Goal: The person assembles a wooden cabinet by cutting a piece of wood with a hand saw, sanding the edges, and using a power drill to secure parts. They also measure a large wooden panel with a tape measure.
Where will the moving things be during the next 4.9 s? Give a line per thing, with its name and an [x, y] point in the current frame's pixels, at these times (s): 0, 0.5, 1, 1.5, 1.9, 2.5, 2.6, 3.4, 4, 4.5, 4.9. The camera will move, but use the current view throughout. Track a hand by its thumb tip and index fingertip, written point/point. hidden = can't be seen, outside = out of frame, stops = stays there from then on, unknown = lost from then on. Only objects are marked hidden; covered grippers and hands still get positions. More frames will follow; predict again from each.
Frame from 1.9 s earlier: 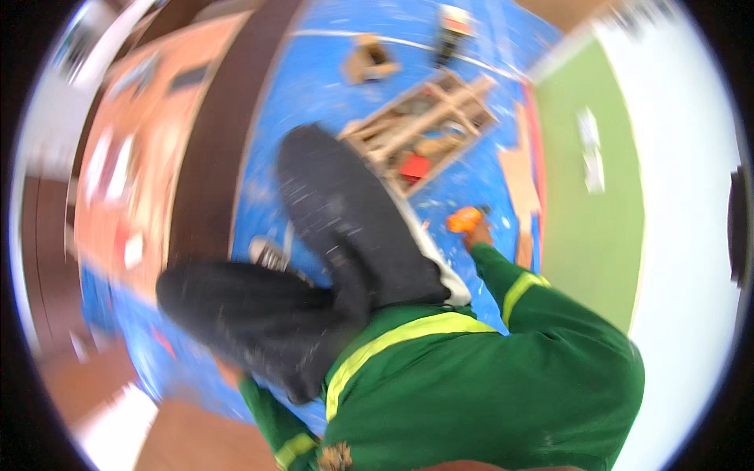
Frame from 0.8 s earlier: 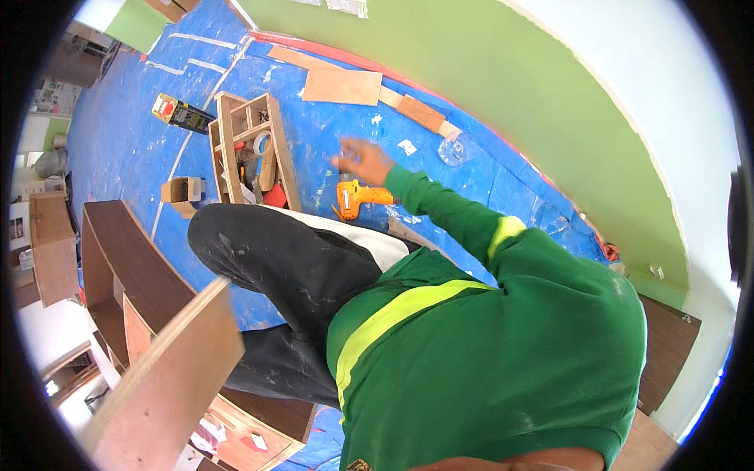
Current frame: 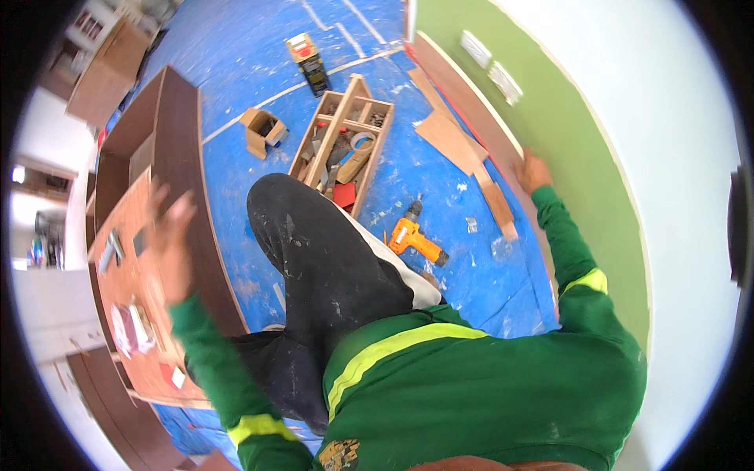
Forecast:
narrow plywood plank: [485, 118] [452, 113] hidden hidden hidden hidden hidden hidden [373, 142] stops
left hand: [183, 208]/[162, 183] [183, 453]/[168, 449] [277, 462]/[260, 466] outside outside outside outside outside outside outside/[363, 470] [358, 468]/[352, 466]
right hand: [515, 165]/[525, 154] [455, 141]/[460, 125] [169, 313]/[147, 295] [242, 427]/[221, 426] [266, 452]/[250, 448] [325, 470]/outside outside [256, 465]/[246, 464] [279, 122]/[278, 118] [392, 124]/[388, 120] [385, 229]/[391, 221]

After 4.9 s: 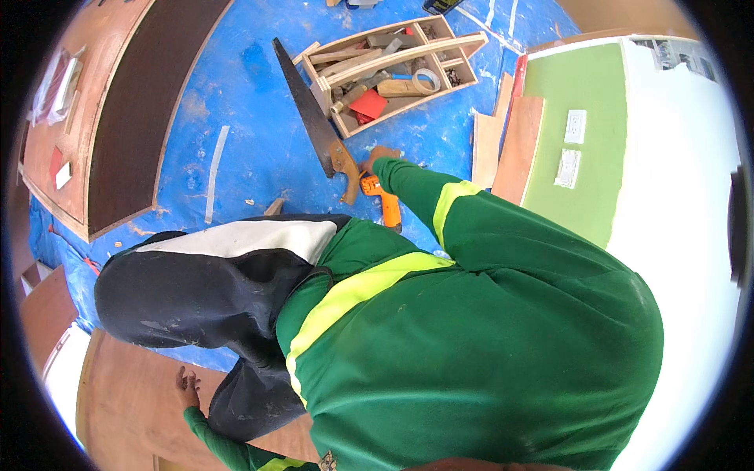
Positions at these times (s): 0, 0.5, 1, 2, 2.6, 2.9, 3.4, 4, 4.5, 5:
yellow pencil: [363, 170] [402, 144] hidden hidden [447, 92] [435, 107] [416, 132] [397, 119] hidden hidden
flat red square sheet: [368, 105] [368, 105] [368, 105] [368, 105] [368, 105] [368, 105] [363, 99] [393, 89] [414, 82] [408, 74]
left hand: [191, 375]/[185, 368] [200, 382]/[192, 375] [191, 374]/[188, 368] [202, 379]/[201, 375] [199, 376]/[197, 371] [194, 374]/[193, 369] [196, 377]/[194, 371] [192, 375]/[190, 370] [192, 376]/[188, 370] [200, 383]/[195, 378]
right hand: [361, 164]/[371, 162] [413, 125]/[421, 129] [466, 190]/[468, 190] [424, 62]/[425, 61] [438, 91]/[441, 94] [419, 120]/[424, 121] [366, 120]/[372, 113] [356, 115]/[362, 99] [418, 84]/[429, 91] [349, 114]/[363, 104]

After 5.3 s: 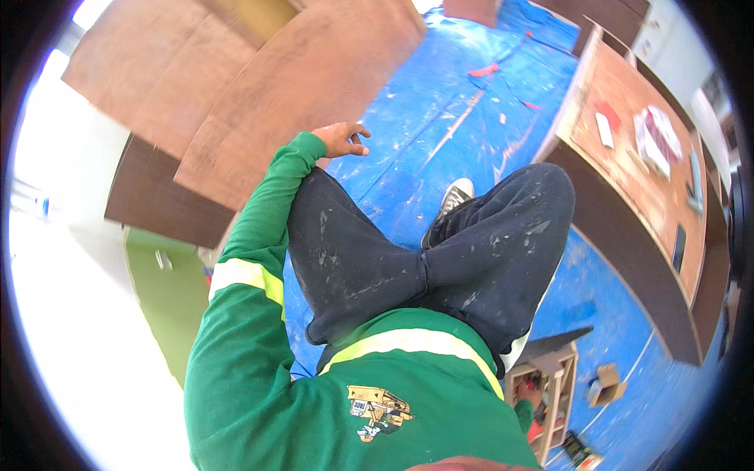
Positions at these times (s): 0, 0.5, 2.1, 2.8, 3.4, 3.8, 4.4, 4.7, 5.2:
yellow pencil: hidden [551, 220] [281, 153] hidden hidden hidden hidden hidden hidden
red tape measure: [534, 380] [535, 175] [240, 134] [240, 154] [267, 122] [279, 68] [272, 59] [279, 55] [283, 49]
left hand: [366, 153]/[365, 136] [344, 175]/[330, 133] [192, 183]/[180, 193] [226, 163]/[234, 160] [201, 176]/[210, 177] [191, 189]/[196, 192] [188, 180]/[187, 185] [233, 128]/[234, 133] [248, 79]/[258, 74]
right hand: [522, 378]/[532, 387] [548, 179]/[531, 169] [231, 133]/[244, 142] [231, 165]/[242, 148] [271, 128]/[276, 121] [274, 75]/[287, 63] [268, 63]/[277, 51] [265, 58]/[274, 51] [267, 60]/[281, 43]

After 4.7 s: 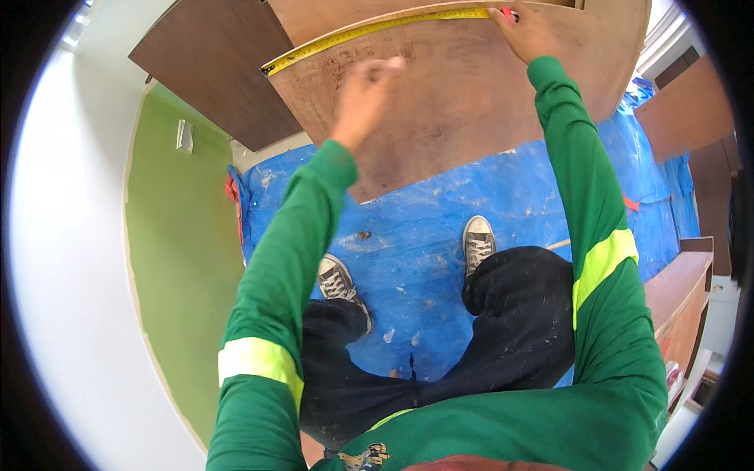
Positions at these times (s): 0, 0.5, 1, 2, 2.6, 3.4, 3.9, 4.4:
yellow pencil: hidden hidden hidden hidden [453, 29] [403, 80] [373, 114] [377, 13]
red tape measure: [509, 16] [518, 15] [504, 44] [496, 29] [504, 56] [499, 37] stops
left hand: [393, 58]/[383, 58] [457, 8]/[465, 11] [467, 8]/[490, 13] outside/[499, 4] outside/[494, 4] [459, 4]/[488, 10] [463, 0]/[493, 9] [468, 1]/[499, 9]
right hand: [500, 8]/[512, 8] [498, 11]/[521, 7] [516, 2]/outside [269, 72]/[276, 60] outside [372, 3]/outside [407, 99]/[389, 74] [350, 50]/[349, 48]

